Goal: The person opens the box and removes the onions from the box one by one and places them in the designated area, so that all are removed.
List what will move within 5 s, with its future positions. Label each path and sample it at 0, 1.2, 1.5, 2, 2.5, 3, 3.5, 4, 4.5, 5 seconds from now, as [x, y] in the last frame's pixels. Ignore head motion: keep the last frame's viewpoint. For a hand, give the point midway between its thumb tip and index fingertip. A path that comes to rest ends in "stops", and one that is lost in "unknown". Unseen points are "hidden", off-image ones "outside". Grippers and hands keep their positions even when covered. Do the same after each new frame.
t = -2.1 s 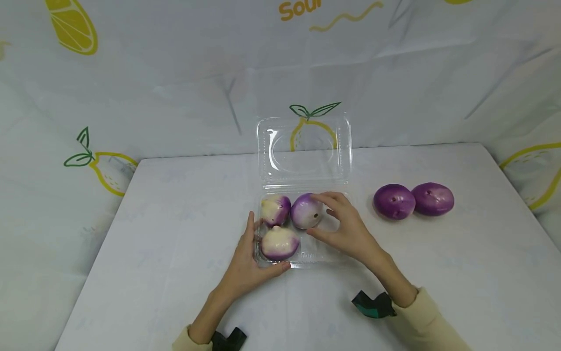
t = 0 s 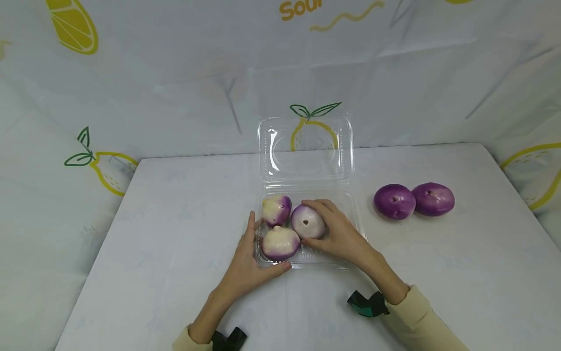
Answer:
pale lavender onion: [308, 221] [319, 214] [328, 212] [350, 207] [384, 200] [430, 193] [473, 187] [487, 189] [479, 198] [474, 201]
right hand: [310, 223] [319, 216] [328, 214] [350, 209] [385, 202] [431, 194] [474, 186] [490, 186] [484, 196] [479, 198]

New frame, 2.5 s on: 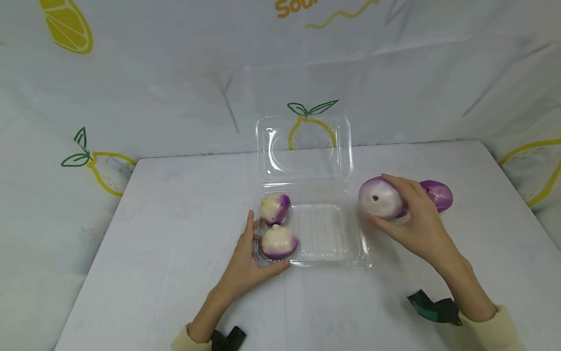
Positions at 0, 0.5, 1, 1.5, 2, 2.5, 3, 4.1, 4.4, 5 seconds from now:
pale lavender onion: [381, 198] [427, 190] [470, 184] [485, 186] [477, 195] [472, 198] stops
right hand: [383, 200] [429, 191] [472, 183] [488, 183] [482, 193] [477, 195] [477, 193] [486, 181] [462, 179] [401, 194]

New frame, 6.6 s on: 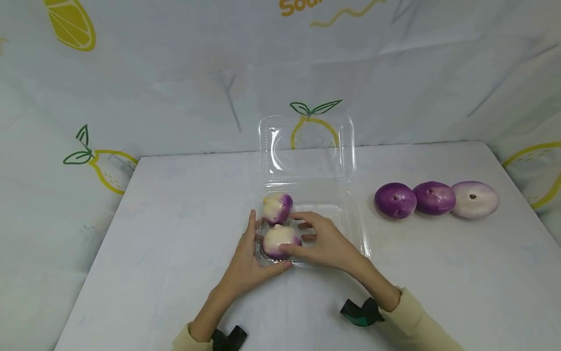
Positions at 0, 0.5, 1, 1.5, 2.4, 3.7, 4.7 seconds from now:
cream and purple onion: [282, 242] [282, 241] [282, 242] [282, 242] [297, 234] [355, 222] [404, 231]
right hand: [290, 234] [288, 238] [286, 243] [284, 243] [301, 236] [365, 224] [413, 235]

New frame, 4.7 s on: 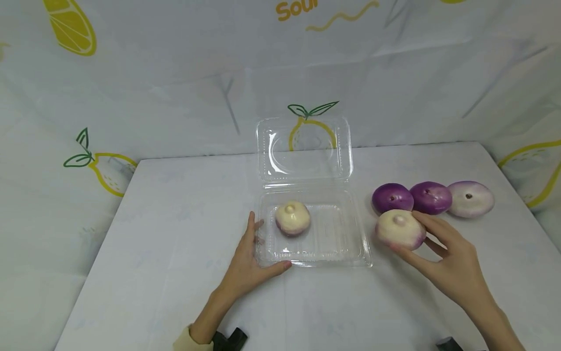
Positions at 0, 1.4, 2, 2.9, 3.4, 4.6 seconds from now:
cream and purple onion: [401, 230] [415, 238] stops
right hand: [410, 234] [425, 239] [425, 240] [418, 232] [384, 230] [310, 221]

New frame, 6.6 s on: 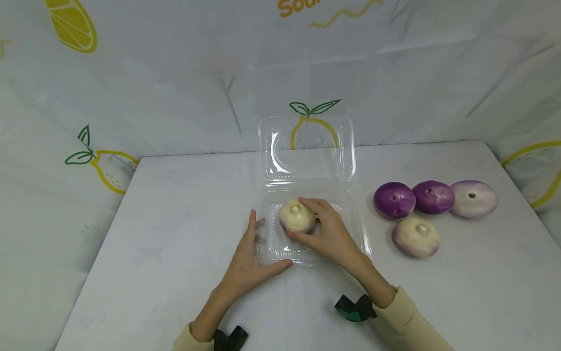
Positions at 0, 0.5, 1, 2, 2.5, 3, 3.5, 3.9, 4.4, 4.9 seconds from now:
cream and purple onion: [297, 217] [304, 215] [314, 215] [347, 215] [373, 215] [402, 215] [441, 219] [463, 225] [468, 230] [464, 233]
right hand: [301, 218] [308, 216] [318, 217] [352, 217] [377, 218] [408, 219] [447, 223] [472, 225] [478, 228] [474, 231]

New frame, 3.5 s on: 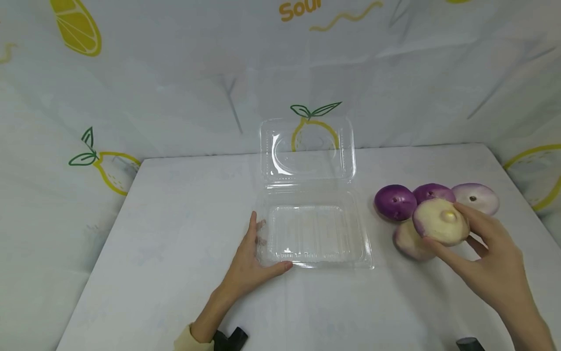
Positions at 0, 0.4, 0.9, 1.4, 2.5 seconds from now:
cream and purple onion: [441, 222] [464, 228] [469, 233] [465, 236] [463, 237]
right hand: [447, 226] [472, 228] [479, 231] [475, 234] [470, 235]

